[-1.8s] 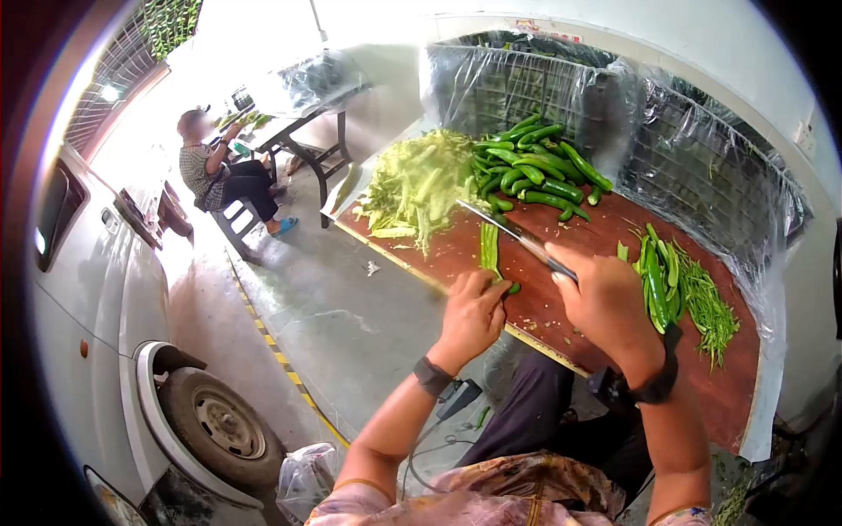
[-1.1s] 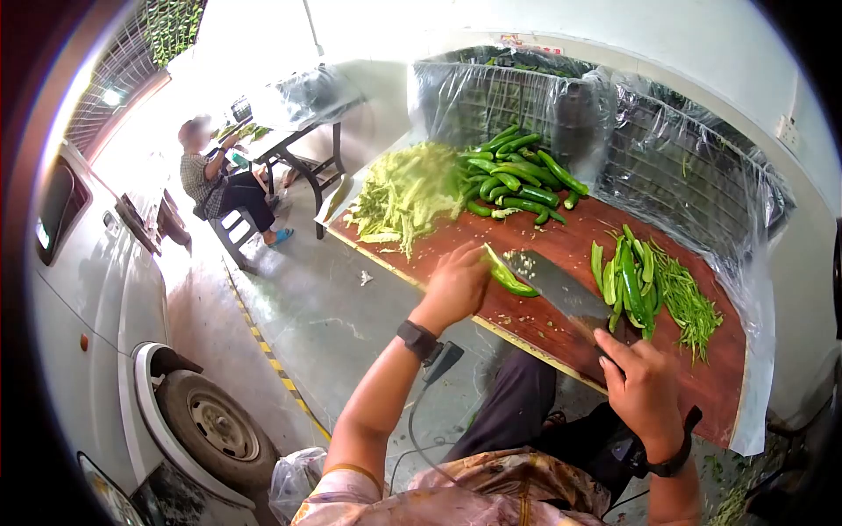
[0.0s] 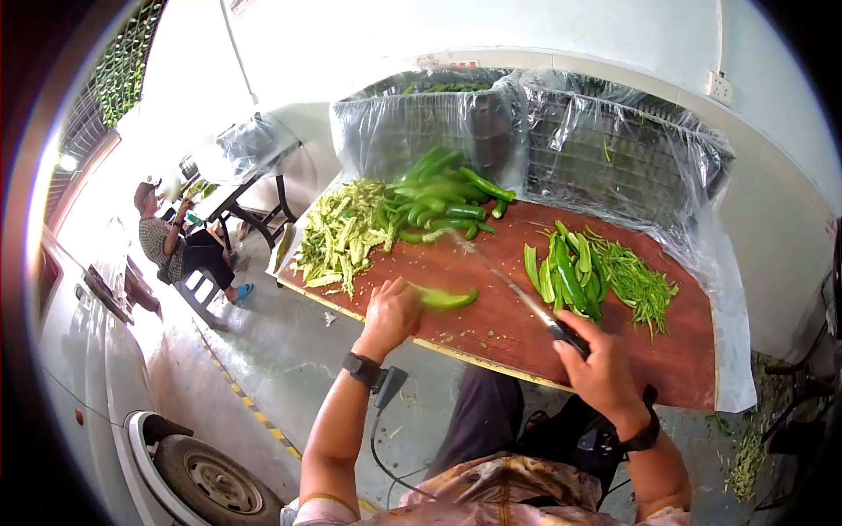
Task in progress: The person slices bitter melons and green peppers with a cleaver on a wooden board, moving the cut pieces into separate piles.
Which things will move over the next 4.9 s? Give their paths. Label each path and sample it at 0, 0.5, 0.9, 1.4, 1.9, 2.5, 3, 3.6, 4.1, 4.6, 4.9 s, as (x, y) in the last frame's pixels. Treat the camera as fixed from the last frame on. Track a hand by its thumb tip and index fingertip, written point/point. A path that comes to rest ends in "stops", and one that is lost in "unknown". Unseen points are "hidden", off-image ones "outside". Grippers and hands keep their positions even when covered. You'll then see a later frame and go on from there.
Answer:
steel cleaver with black handle: (503, 279) (608, 254) (553, 299) (553, 306) (554, 323) (538, 344) (534, 345) (532, 347) (522, 347) (518, 340) (503, 321)
green pepper half: (443, 299) (573, 267) stops
left hand: (416, 302)/(418, 294) (506, 232)/(505, 220) (457, 225)/(448, 208) (428, 211)/(426, 198) (495, 318)/(500, 301) (481, 317)/(487, 302) (477, 317)/(483, 306) (478, 314)/(483, 304) (482, 311)/(486, 301) (456, 306)/(460, 297) (457, 309)/(460, 299)
right hand: (556, 343)/(555, 315) (650, 347)/(652, 321) (615, 376)/(614, 353) (598, 376)/(593, 365) (588, 389)/(580, 383) (569, 409)/(553, 407) (564, 410)/(548, 410) (553, 410)/(537, 412) (543, 410)/(529, 414) (540, 404)/(525, 408) (522, 381)/(508, 386)

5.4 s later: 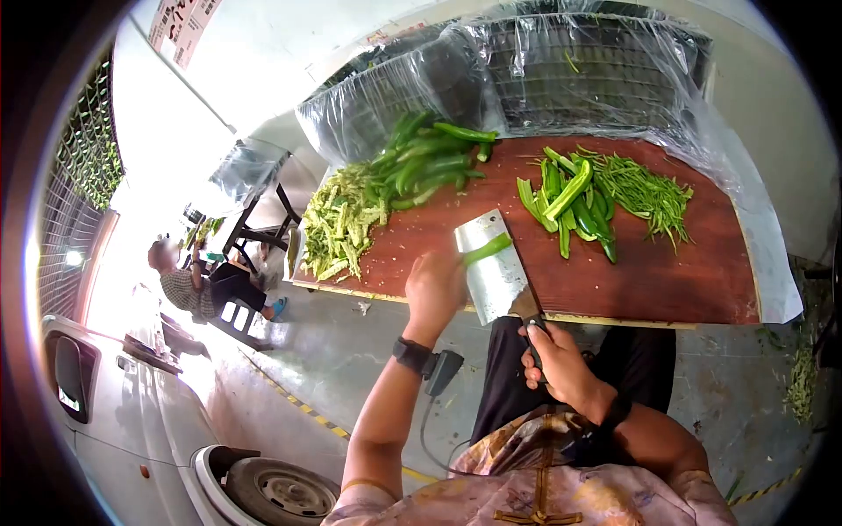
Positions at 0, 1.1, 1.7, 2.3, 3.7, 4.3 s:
steel cleaver with black handle: (492, 267) (470, 266) (499, 233) (539, 284) (481, 260) (426, 205)
long green pepper: (474, 255) (472, 254) (458, 264) (492, 252) (441, 247) (452, 255)
left hand: (458, 264)/(462, 253) (456, 265)/(454, 256) (424, 261)/(420, 251) (491, 295)/(489, 287) (490, 295)/(486, 293) (485, 295)/(480, 285)
right hand: (534, 329)/(523, 335) (498, 319)/(492, 325) (556, 303)/(542, 301) (608, 359)/(591, 332) (537, 321)/(514, 295) (471, 243)/(456, 221)

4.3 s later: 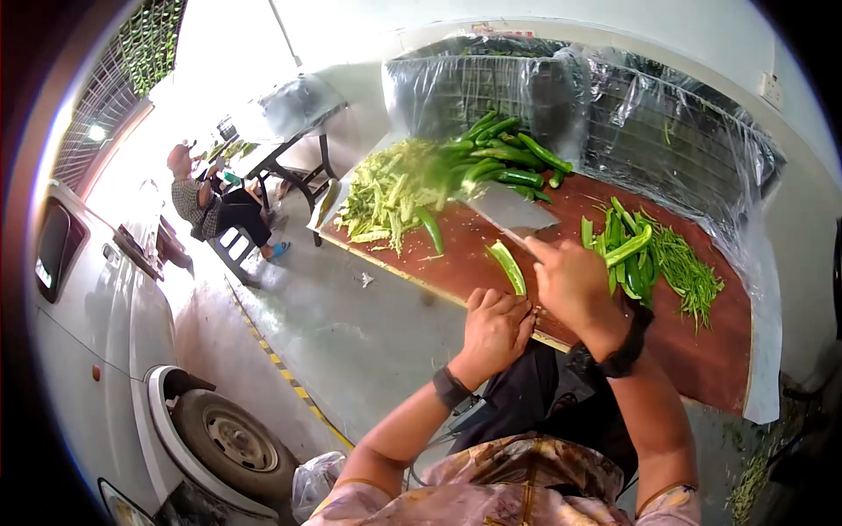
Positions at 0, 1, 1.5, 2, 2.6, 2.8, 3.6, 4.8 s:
steel cleaver with black handle: (509, 212) (564, 222) (559, 273) (542, 288) (500, 211) (519, 226) (551, 267) (555, 284)
long green pepper: (509, 267) (518, 284) (496, 259) (490, 250) (492, 261) (499, 249) (519, 218) (519, 218)
green pepper half: (432, 230) (432, 230) (432, 230) (432, 230) (432, 230) (432, 230) (493, 250) (470, 247)
left hand: (531, 316)/(528, 306) (502, 264)/(512, 248) (510, 300)/(508, 284) (513, 309)/(511, 300) (510, 305)/(511, 287) (506, 284)/(509, 263) (457, 262)/(460, 253) (487, 275)/(487, 268)
right hand: (539, 264)/(532, 238) (604, 283)/(597, 254) (601, 341)/(592, 311) (576, 364)/(562, 330) (537, 273)/(528, 246) (558, 280)/(551, 252) (583, 328)/(576, 299) (609, 359)/(597, 331)

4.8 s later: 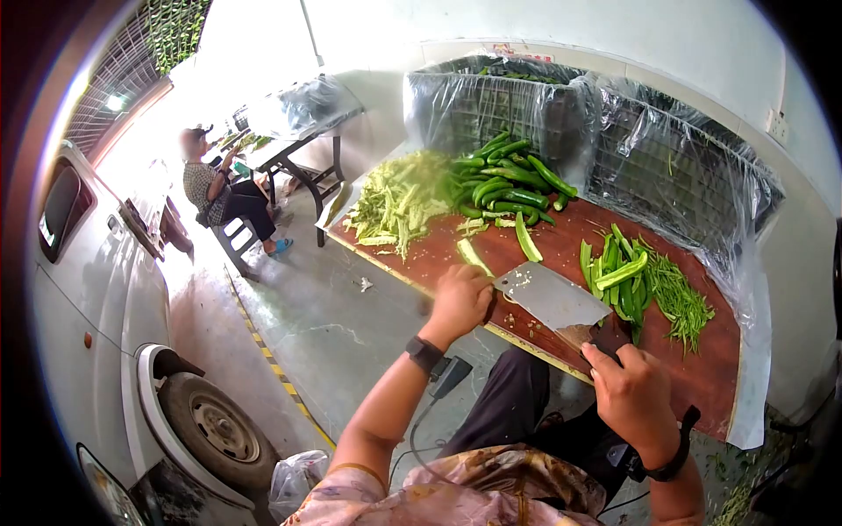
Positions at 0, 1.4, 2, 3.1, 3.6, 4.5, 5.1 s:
steel cleaver with black handle: (551, 299) (541, 297) (530, 287) (520, 279) (504, 271) (477, 259) (510, 245)
left hand: (487, 287)/(488, 281) (472, 266)/(474, 257) (471, 268)/(479, 258) (458, 258)/(465, 246) (453, 256)/(461, 245) (499, 306)/(498, 293) (488, 301)/(494, 280)
right hand: (598, 372)/(588, 344) (593, 373)/(575, 348) (581, 361)/(563, 336) (561, 356)/(545, 329) (545, 333)/(533, 307) (516, 320)/(502, 296) (565, 305)/(555, 277)

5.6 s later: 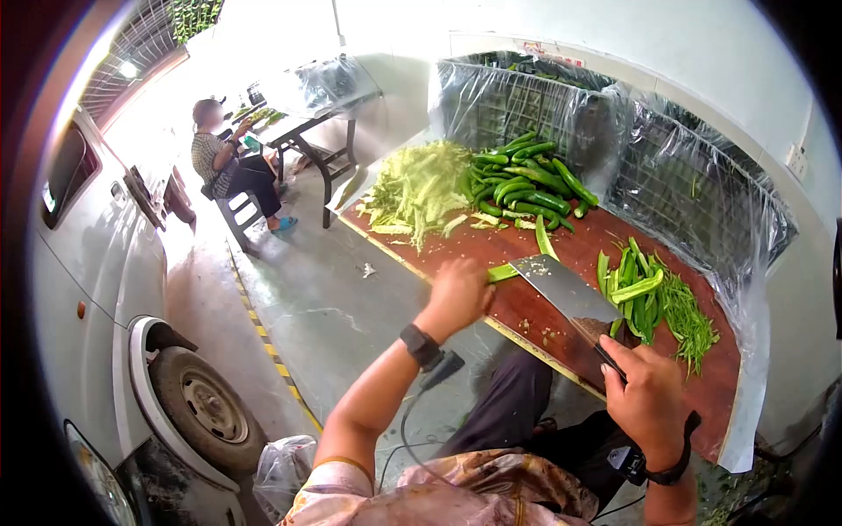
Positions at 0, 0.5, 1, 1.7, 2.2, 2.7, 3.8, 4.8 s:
steel cleaver with black handle: (564, 291) (562, 305) (544, 295) (542, 293) (527, 213) (643, 241) (598, 280) (588, 330)
green pepper half: (499, 274) (519, 269) (507, 261) (503, 259) (506, 271) (574, 255) (616, 279) (616, 279)
slender light green pepper: hidden hidden hidden hidden hidden hidden (501, 223) (542, 288)
left hand: (489, 285)/(483, 280) (509, 311)/(509, 303) (518, 316)/(512, 308) (516, 313)/(509, 308) (516, 307)/(515, 299) (572, 259)/(569, 248) (473, 234)/(477, 227) (533, 301)/(544, 277)
right hand: (608, 368)/(604, 338) (594, 378)/(590, 350) (569, 373)/(559, 342) (556, 361)/(551, 334) (568, 262)/(567, 237) (674, 323)/(680, 296) (620, 353)/(630, 329) (604, 392)/(591, 395)

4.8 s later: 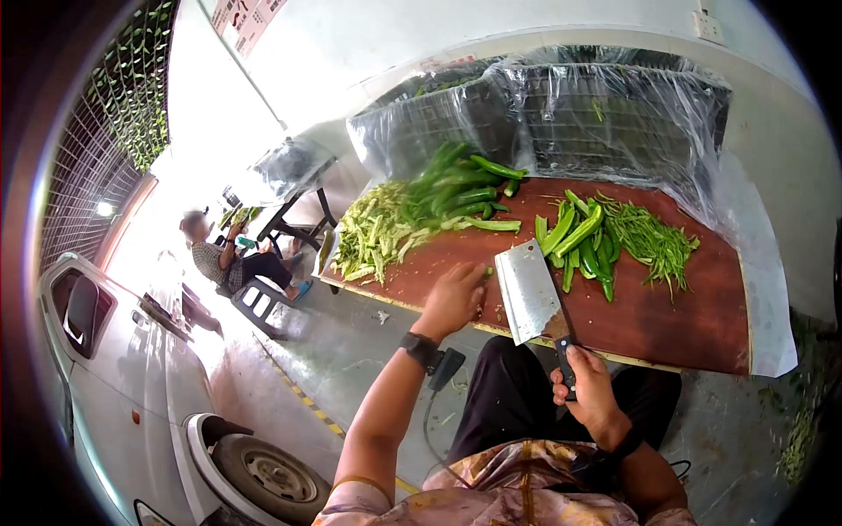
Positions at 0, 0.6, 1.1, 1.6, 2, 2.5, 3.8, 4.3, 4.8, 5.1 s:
steel cleaver with black handle: (528, 292) (521, 296) (522, 298) (515, 296) (507, 289) (499, 289) (470, 294) (473, 284) (496, 288) (503, 296)
slender light green pepper: (483, 272) (483, 271) (485, 271) (481, 273) (478, 275) (474, 275) (471, 273) (439, 281) (461, 274) (468, 270)
left hand: (479, 287)/(482, 262) (477, 289)/(481, 264) (476, 290)/(482, 263) (474, 289)/(480, 265) (469, 291)/(475, 264) (464, 296)/(462, 268) (458, 301)/(457, 275) (425, 263)/(426, 260) (453, 294)/(452, 283) (472, 305)/(471, 296)
right hand: (569, 344)/(559, 351) (560, 352)/(543, 352) (559, 354)/(543, 353) (547, 354)/(533, 354) (535, 345)/(523, 346) (526, 343)/(515, 346) (503, 341)/(493, 343) (513, 336)/(505, 339) (554, 354)/(545, 323) (555, 361)/(536, 334)

